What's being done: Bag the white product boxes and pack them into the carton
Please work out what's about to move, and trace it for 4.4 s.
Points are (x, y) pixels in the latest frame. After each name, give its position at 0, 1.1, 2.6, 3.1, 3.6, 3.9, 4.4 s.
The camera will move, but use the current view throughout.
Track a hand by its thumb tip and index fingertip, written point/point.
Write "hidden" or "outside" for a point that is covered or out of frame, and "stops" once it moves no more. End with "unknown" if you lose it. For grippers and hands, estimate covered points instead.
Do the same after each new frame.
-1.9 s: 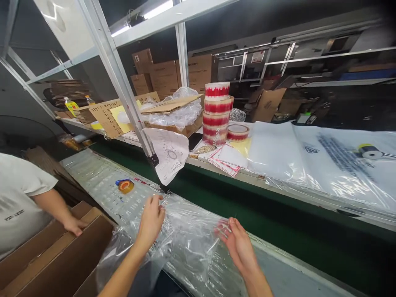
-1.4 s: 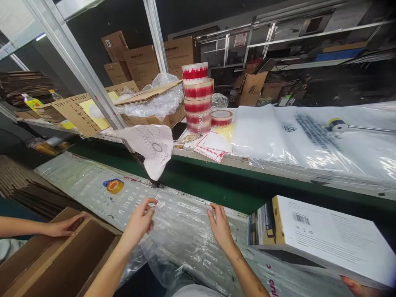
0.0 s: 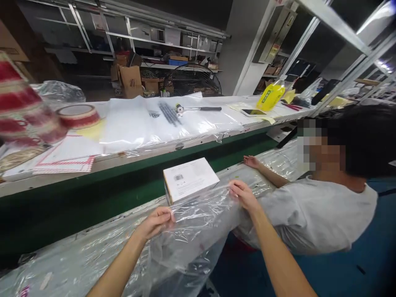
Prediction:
clear plastic bag: (189, 239) hidden (76, 289) outside hidden hidden hidden
white product box: (191, 183) hidden (100, 251) outside hidden hidden hidden

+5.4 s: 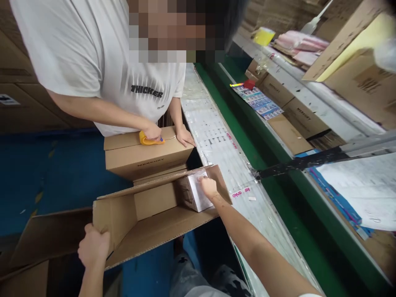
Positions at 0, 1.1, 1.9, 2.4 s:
clear plastic bag: (196, 190) (196, 186) (197, 186) (190, 167)
white product box: (197, 191) (197, 187) (198, 188) (191, 170)
open brown cardboard carton: (158, 216) (155, 209) (156, 206) (149, 186)
left hand: (102, 229)/(89, 232) (108, 219)/(96, 222) (104, 213)/(95, 216) (99, 190)/(91, 191)
right hand: (200, 181)/(201, 180) (184, 190)/(199, 171) (215, 182)/(218, 177) (205, 166)/(208, 166)

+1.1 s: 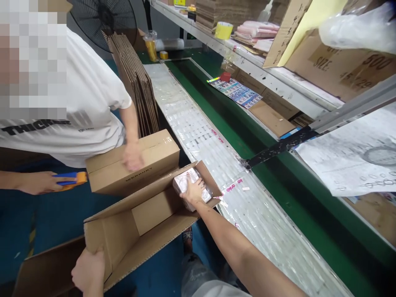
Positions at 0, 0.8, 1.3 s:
clear plastic bag: (191, 188) (190, 188) (180, 171)
white product box: (192, 189) (191, 190) (182, 173)
open brown cardboard carton: (152, 221) (149, 220) (139, 200)
left hand: (104, 242)/(93, 248) (98, 237)/(91, 242) (89, 215)/(82, 218)
right hand: (179, 195)/(191, 172) (207, 180)/(209, 175) (194, 167)/(197, 166)

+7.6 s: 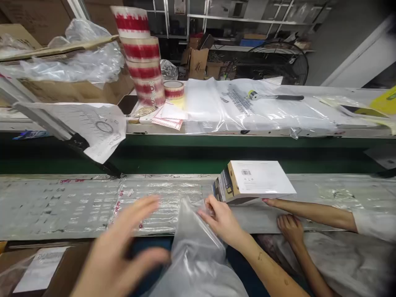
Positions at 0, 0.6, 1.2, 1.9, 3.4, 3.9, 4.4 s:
clear plastic bag: (195, 252) (189, 262) (260, 229) (268, 212) (229, 236) (232, 223) (229, 171)
white product box: (254, 181) (254, 181) (254, 181) (254, 181) (236, 234) (229, 221) (225, 183)
right hand: (200, 211)/(209, 213) (233, 248)/(234, 249) (301, 218)/(293, 226) (299, 187)/(298, 195) (318, 156)/(314, 166) (314, 154)/(306, 164) (263, 148)/(261, 153)

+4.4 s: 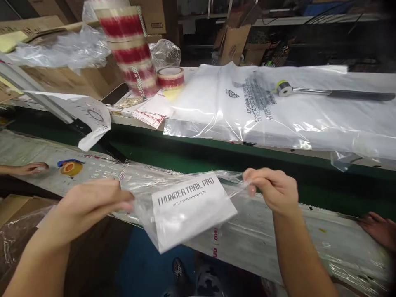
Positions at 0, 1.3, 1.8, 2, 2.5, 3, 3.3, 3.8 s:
open brown cardboard carton: (43, 247) (43, 247) (43, 247) (43, 247) (43, 247) outside outside outside
clear plastic bag: (189, 202) (120, 235) (120, 258) (95, 280) outside hidden outside outside
white product box: (192, 210) (160, 223) (159, 242) (147, 244) outside outside outside outside
right hand: (252, 183)/(247, 190) (153, 217)/(157, 174) (149, 245)/(142, 235) (146, 260)/(109, 262) unknown

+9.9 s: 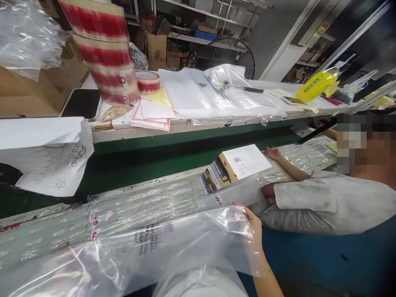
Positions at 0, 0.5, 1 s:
clear plastic bag: (148, 252) (240, 208) (255, 200)
right hand: (233, 213)/(232, 204) (273, 185)/(268, 183) (266, 176)/(260, 180)

